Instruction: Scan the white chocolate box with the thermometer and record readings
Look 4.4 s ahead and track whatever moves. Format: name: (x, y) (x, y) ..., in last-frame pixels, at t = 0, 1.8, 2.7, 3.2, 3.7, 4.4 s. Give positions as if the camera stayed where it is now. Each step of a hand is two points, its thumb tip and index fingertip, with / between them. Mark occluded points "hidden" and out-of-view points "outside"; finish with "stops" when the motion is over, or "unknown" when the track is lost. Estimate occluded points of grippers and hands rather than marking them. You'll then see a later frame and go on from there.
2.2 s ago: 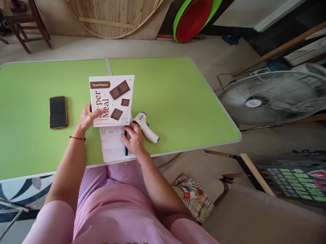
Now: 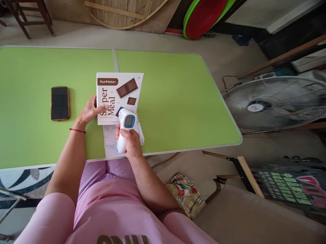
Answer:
white NutriMotion chocolate meal box: (118, 98) (123, 90) (127, 89) stops
white and blue infrared thermometer: (126, 127) (150, 126) stops
left hand: (109, 107)/(104, 99) (111, 119)/(105, 93) (111, 123)/(106, 95) (110, 124)/(106, 95) stops
right hand: (118, 129)/(117, 128) (129, 130)/(124, 124) (113, 132)/(116, 133) (110, 133)/(113, 134) stops

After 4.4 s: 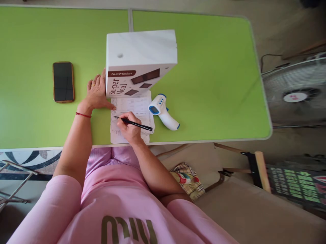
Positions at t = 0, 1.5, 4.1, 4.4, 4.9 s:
white NutriMotion chocolate meal box: (139, 66) (139, 66) (135, 79) stops
white and blue infrared thermometer: (162, 112) (162, 112) (145, 121) (141, 118) (141, 117)
left hand: (114, 110)/(112, 75) (115, 110)/(113, 74) (124, 101)/(121, 85) stops
right hand: (117, 119)/(119, 121) (120, 119)/(123, 121) (133, 128)/(130, 121) (129, 122)/(127, 121) (129, 121)/(126, 119)

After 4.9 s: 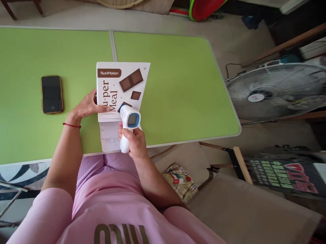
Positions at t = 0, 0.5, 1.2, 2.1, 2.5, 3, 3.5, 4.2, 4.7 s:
white NutriMotion chocolate meal box: (121, 90) (122, 90) (117, 74) (128, 79) stops
white and blue infrared thermometer: (129, 125) (129, 124) (145, 113) (147, 119) stops
left hand: (113, 112)/(111, 96) (111, 110)/(107, 95) (109, 101)/(102, 81) (107, 120)/(101, 87) (108, 121)/(102, 88) stops
right hand: (119, 128)/(117, 127) (119, 128)/(119, 130) (137, 119)/(143, 113) (120, 130)/(120, 121) (112, 127)/(112, 126) (108, 128)/(111, 131) stops

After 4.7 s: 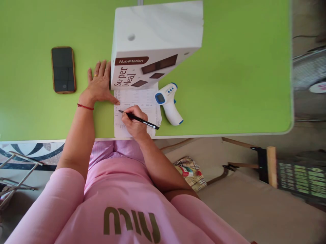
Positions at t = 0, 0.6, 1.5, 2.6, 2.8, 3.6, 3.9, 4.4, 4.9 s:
white NutriMotion chocolate meal box: (153, 49) (153, 49) (153, 49) (153, 49) (154, 38) (141, 48) (142, 49) (141, 46) (141, 47)
white and blue infrared thermometer: (169, 104) (169, 104) (169, 104) (169, 104) (169, 104) (166, 94) (180, 91) (148, 92) (149, 93)
black pen: (139, 119) (141, 119) (141, 119) (142, 112) (143, 111) (128, 118) stops
left hand: (121, 106)/(116, 63) (120, 106)/(117, 64) (121, 106)/(116, 62) (123, 93)/(116, 54) (125, 86)/(121, 50) (122, 81)/(114, 64) (123, 82)/(117, 63) (124, 79)/(119, 65) (124, 78)/(119, 64)
right hand: (121, 112)/(124, 116) (125, 111)/(127, 115) (124, 112)/(126, 115) (130, 109)/(134, 97) (134, 108)/(136, 94) (156, 102)/(166, 95) (162, 99)/(162, 99) (132, 100)/(133, 100) (133, 100)/(133, 99)

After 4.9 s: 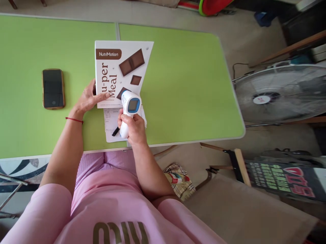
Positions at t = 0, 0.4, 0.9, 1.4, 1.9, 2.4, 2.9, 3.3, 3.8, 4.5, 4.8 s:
white NutriMotion chocolate meal box: (122, 73) (122, 73) (120, 72) (119, 72) (127, 70) (132, 80) stops
white and blue infrared thermometer: (129, 110) (129, 110) (147, 120) (147, 111) (151, 118) stops
black pen: (117, 131) (117, 131) (117, 131) (117, 131) (123, 122) (136, 128) (131, 124) (128, 124) stops
left hand: (110, 96)/(106, 84) (110, 97)/(105, 84) (108, 96)/(106, 82) (110, 95)/(104, 83) (112, 100)/(106, 77) (111, 113)/(105, 83) stops
right hand: (119, 115)/(119, 113) (117, 115)/(119, 116) (135, 126)/(134, 128) (141, 120)/(147, 111) (128, 120)/(120, 114) (122, 122)/(123, 122) (118, 120)/(118, 121) (114, 120)/(114, 121) stops

